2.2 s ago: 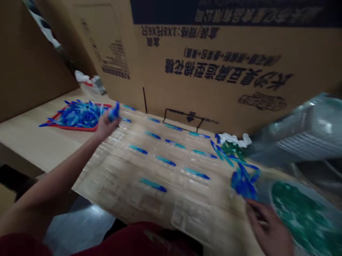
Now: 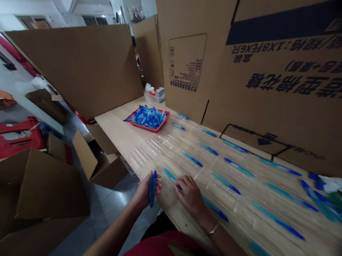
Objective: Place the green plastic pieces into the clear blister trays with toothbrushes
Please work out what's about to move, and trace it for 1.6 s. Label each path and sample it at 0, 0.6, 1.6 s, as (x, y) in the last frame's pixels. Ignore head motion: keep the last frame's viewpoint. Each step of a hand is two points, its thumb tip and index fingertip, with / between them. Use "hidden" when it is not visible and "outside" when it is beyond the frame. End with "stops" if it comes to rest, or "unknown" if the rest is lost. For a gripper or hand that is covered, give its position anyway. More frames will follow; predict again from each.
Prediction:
blue and teal toothbrush: hidden (161, 172) (153, 144)
blue and teal toothbrush: (153, 188) (150, 184) (136, 157)
left hand: (155, 170)/(161, 176) (153, 167)/(153, 165) (135, 152)/(127, 145)
right hand: (178, 186)/(175, 188) (165, 163)/(165, 163) (156, 155)/(153, 152)

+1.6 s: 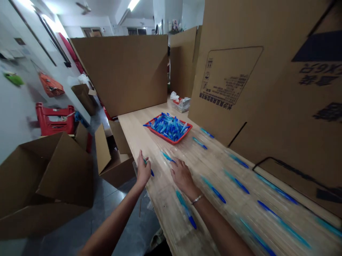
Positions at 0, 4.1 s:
blue and teal toothbrush: (169, 158) (207, 158)
left hand: (149, 162)/(142, 152) outside

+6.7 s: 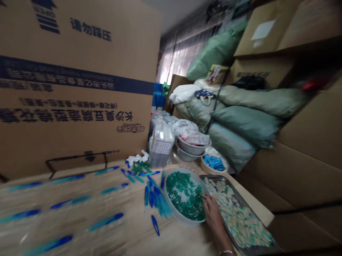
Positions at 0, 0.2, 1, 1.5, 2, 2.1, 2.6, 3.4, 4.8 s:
right hand: (204, 200)/(199, 197) (206, 203)/(203, 202) (95, 214)/(97, 196) (86, 217)/(90, 198) (66, 218)/(74, 195) (71, 217)/(77, 195) (57, 223)/(65, 200) (105, 207)/(110, 191) (203, 129)/(203, 141)

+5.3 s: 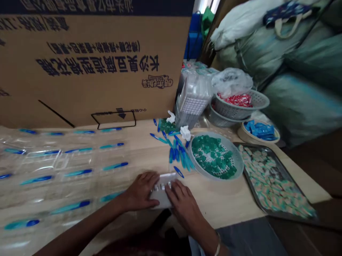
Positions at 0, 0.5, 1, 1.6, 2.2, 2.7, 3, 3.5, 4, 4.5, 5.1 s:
stack of clear blister trays: (165, 190) (167, 185) (170, 205) (174, 195) (175, 198) (173, 203) (174, 203) (174, 203) (173, 213) (173, 206) (175, 207)
clear blister tray: hidden hidden hidden hidden hidden hidden (140, 153) (148, 141) (140, 139) stops
left hand: (159, 202)/(161, 177) (158, 213)/(161, 179) (167, 219)/(164, 187) (162, 209)/(162, 193) (163, 229)/(164, 199) (155, 199)/(162, 192) (137, 156)/(143, 157) (140, 152)/(143, 147) (156, 214)/(161, 195) (164, 241)/(168, 206) (163, 245)/(168, 206)
right hand: (172, 204)/(164, 189) (182, 192)/(183, 192) (183, 194)/(182, 197) (163, 226)/(168, 214) (169, 228)/(166, 224) (173, 228)/(170, 231) (169, 198)/(167, 199) (155, 132)/(152, 132) (171, 227)/(173, 216) (173, 235)/(175, 220) (170, 235)/(171, 236)

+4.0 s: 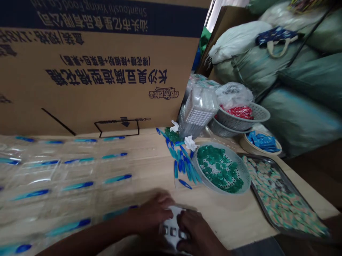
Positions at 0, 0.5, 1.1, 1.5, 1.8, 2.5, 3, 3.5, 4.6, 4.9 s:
stack of clear blister trays: (179, 229) (179, 222) (182, 223) (182, 227) (183, 230) (184, 246) (182, 235) (185, 238) (188, 240) outside
clear blister tray: hidden hidden hidden hidden hidden (152, 188) (153, 175) stops
left hand: (165, 233)/(169, 210) outside/(177, 223) outside/(177, 223) outside/(176, 224) outside/(176, 223) (140, 183)/(140, 168) (171, 253)/(175, 219) outside/(179, 229) outside/(183, 220) (139, 200)/(140, 184)
right hand: (181, 249)/(183, 235) outside/(186, 240) outside outside outside (170, 212)/(168, 213) (185, 255)/(188, 252) outside/(191, 254) outside (169, 226)/(168, 228)

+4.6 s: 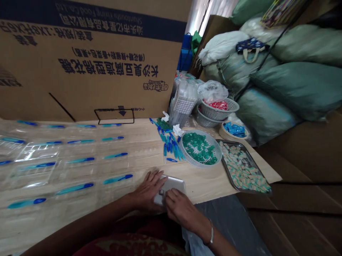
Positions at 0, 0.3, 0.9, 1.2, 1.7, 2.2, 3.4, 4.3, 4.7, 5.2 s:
stack of clear blister trays: (170, 191) (167, 197) (176, 190) (179, 189) (188, 184) (189, 185) (194, 181) (194, 178) (195, 181) (195, 181)
clear blister tray: hidden (145, 175) (149, 168) (149, 168) (150, 167) (150, 167) (150, 167) (150, 164) stops
clear blister tray: hidden hidden hidden hidden hidden hidden hidden hidden (159, 205) (152, 204)
left hand: (164, 213)/(168, 180) (134, 162)/(135, 154) (145, 178)/(146, 170) (153, 183)/(152, 174) (177, 194)/(177, 182) (149, 172)/(155, 170) (177, 201)/(181, 189) (161, 171)/(158, 154) (161, 169)/(159, 154) (139, 180)/(140, 171)
right hand: (168, 206)/(168, 207) (156, 179)/(155, 181) (173, 204)/(177, 200) (177, 203)/(180, 196) (181, 194)/(181, 196) (167, 205)/(165, 208) (192, 191)/(192, 190) (196, 187)/(193, 189) (170, 225)/(171, 227) (157, 214)/(158, 217)

